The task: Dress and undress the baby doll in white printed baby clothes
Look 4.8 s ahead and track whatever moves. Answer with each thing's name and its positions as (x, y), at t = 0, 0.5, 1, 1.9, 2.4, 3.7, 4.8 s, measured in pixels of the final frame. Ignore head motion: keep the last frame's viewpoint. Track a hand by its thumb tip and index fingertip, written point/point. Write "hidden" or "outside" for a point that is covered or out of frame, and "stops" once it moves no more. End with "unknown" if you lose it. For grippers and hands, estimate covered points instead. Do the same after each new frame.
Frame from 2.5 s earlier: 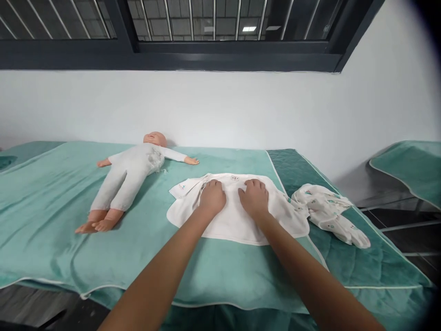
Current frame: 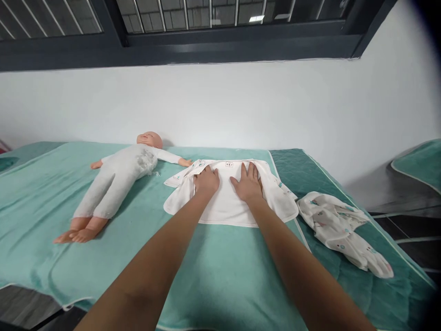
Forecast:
white printed baby shirt: (227, 193) (227, 195) (227, 196) (225, 197) (231, 198) (238, 197) (233, 198)
left hand: (215, 171)/(208, 170) (215, 173)/(209, 173) (215, 174)/(209, 174) (179, 196)/(177, 190) (182, 201)/(184, 195) (174, 173)/(176, 171) (169, 197)/(168, 195)
right hand: (232, 178)/(243, 164) (236, 177)/(242, 172) (230, 180)/(233, 173) (229, 182)/(232, 172) (198, 176)/(203, 172) (205, 177)/(204, 171) (206, 171)/(205, 162)

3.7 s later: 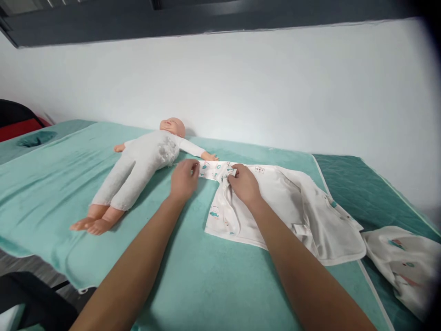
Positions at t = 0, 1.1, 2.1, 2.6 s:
white printed baby shirt: (272, 207) (269, 209) (273, 205) (262, 205)
left hand: (198, 165)/(199, 164) (191, 196)/(189, 192) (209, 204)/(211, 202) (215, 207)/(217, 212)
right hand: (232, 175)/(231, 167) (235, 169)/(234, 157) (221, 184)/(222, 168) (306, 180)/(305, 175)

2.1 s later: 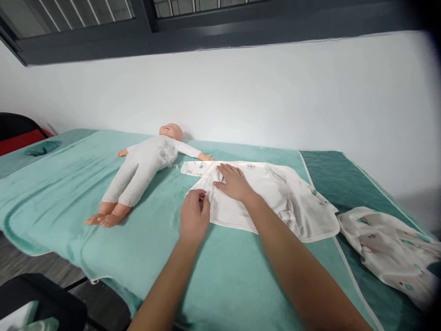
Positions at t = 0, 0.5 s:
white printed baby shirt: (262, 196) (252, 197)
left hand: (205, 198)/(207, 196) (211, 200)/(213, 204)
right hand: (216, 181)/(217, 167) (290, 173)/(289, 169)

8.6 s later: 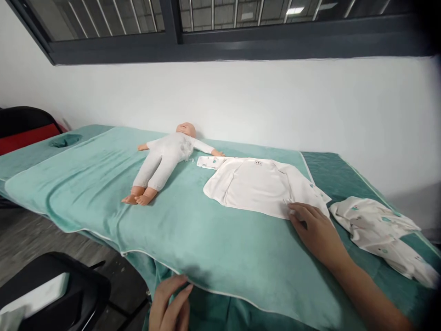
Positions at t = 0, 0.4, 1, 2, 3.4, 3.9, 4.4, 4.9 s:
white printed baby shirt: (258, 187) (259, 185) (259, 188) (224, 186) (235, 189) stops
baby doll: (167, 154) (167, 154) (167, 154) (167, 155) (267, 184) (273, 183) stops
left hand: (179, 300)/(191, 289) (258, 203)/(260, 193) (238, 195)/(244, 189) (156, 154)/(168, 161) (234, 170)/(232, 169) (219, 161)/(222, 164) (222, 160)/(224, 161) (230, 163)/(229, 163)
right hand: (290, 217)/(286, 208) (318, 191)/(323, 194) (287, 189)/(286, 180) (179, 133)/(186, 133) (233, 165)/(233, 158) (238, 160)/(239, 155) (239, 163)/(245, 163) (240, 157)/(241, 156)

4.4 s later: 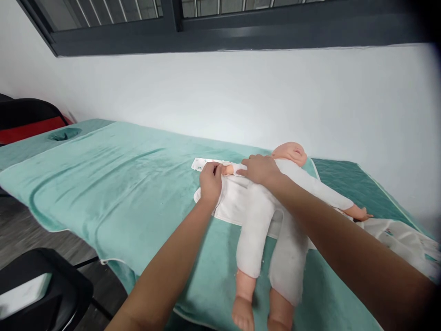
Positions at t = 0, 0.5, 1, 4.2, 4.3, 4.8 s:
white printed baby shirt: (233, 198) (235, 198) (237, 195) hidden (297, 199) (293, 193)
baby doll: (277, 196) (275, 196) (277, 195) (251, 187) (252, 187) (255, 197)
left hand: (219, 165)/(222, 167) (227, 169)/(227, 169) (233, 171)/(233, 173) (298, 175)/(296, 175) (298, 175)/(295, 175) (298, 167)/(297, 157)
right hand: (239, 170)/(246, 169) (240, 163)/(242, 161) (315, 179)/(313, 181) unknown

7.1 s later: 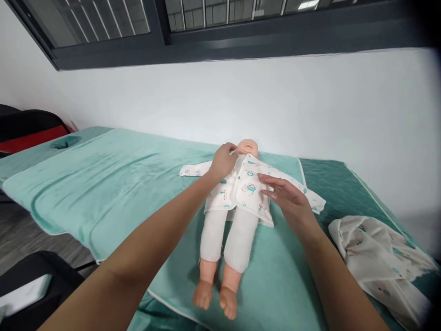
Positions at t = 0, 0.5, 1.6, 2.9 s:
left hand: (235, 153)/(237, 152) (204, 213)/(210, 204) (202, 216)/(203, 218) (196, 217)/(206, 202)
right hand: (270, 193)/(264, 181) (250, 203)/(248, 183) (274, 233)/(270, 214) (278, 237)/(268, 222)

